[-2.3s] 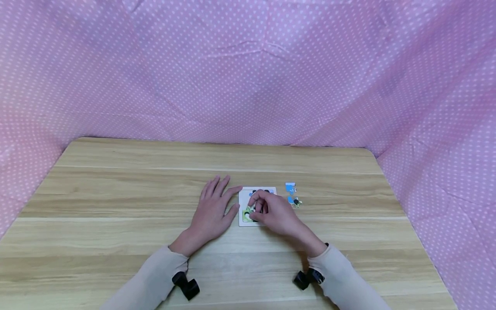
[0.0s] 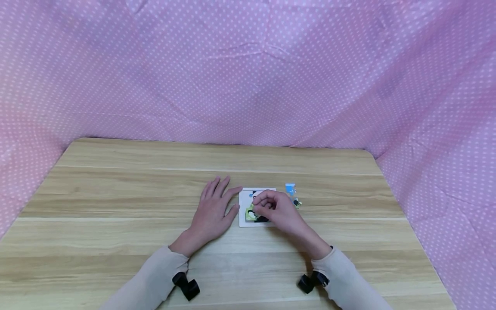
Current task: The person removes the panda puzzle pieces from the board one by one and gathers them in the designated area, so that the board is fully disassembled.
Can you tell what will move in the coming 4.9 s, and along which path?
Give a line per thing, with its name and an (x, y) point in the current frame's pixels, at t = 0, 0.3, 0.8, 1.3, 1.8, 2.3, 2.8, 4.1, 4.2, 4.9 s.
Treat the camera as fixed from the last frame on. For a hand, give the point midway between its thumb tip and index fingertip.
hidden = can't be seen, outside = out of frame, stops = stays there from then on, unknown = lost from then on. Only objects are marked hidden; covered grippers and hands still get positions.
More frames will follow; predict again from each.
green puzzle piece with panda foot: (252, 214) (255, 213) (263, 214) (278, 219) (291, 220) (295, 220) stops
right hand: (251, 209) (255, 208) (267, 210) (281, 214) (293, 214) (296, 216) (297, 216) (297, 216) (297, 216) (294, 213)

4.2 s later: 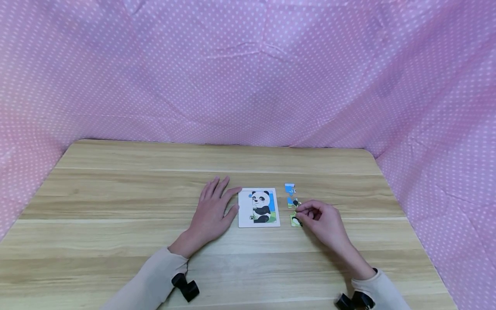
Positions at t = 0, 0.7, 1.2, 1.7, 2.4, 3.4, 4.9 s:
right hand: (297, 216) (294, 213) (286, 210) (272, 209) (260, 202) (259, 198) (258, 199)

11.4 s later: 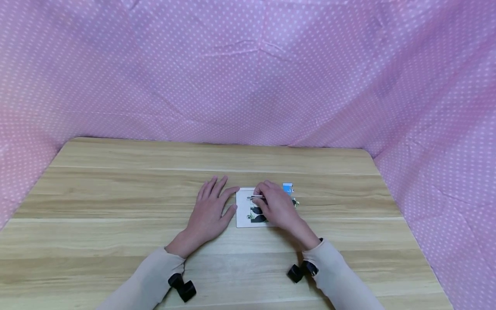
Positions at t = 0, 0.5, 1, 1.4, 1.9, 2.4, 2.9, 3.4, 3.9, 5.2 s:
puzzle piece with panda eyes: (256, 197) (256, 196) (256, 196) (256, 196) (255, 195) (256, 193) (256, 192) (257, 191) (257, 190) (287, 182)
left hand: (234, 199) (235, 199) (237, 206) (248, 220) (255, 225) (257, 226) (254, 220) (246, 211) (237, 206) (236, 207)
right hand: (252, 201) (252, 200) (254, 198) (255, 198) (256, 197) (258, 194) (257, 193) (257, 193) (258, 191) (291, 183)

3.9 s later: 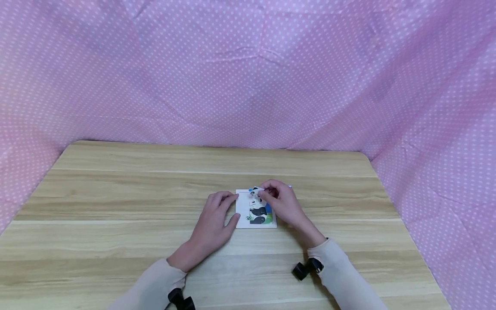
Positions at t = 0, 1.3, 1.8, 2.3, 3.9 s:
puzzle piece with panda eyes: (257, 192) (286, 184) (295, 186) (299, 186) (301, 190)
right hand: (257, 193) (290, 185) (298, 185) (303, 185) (304, 187)

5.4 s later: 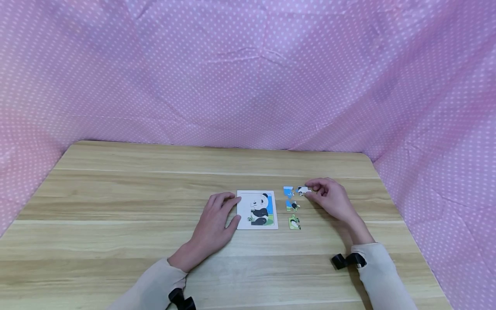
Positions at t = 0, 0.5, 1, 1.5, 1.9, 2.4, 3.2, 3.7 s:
right hand: (307, 191) (300, 192) (284, 197) (277, 199) (270, 202) (258, 205) (252, 211) (252, 211)

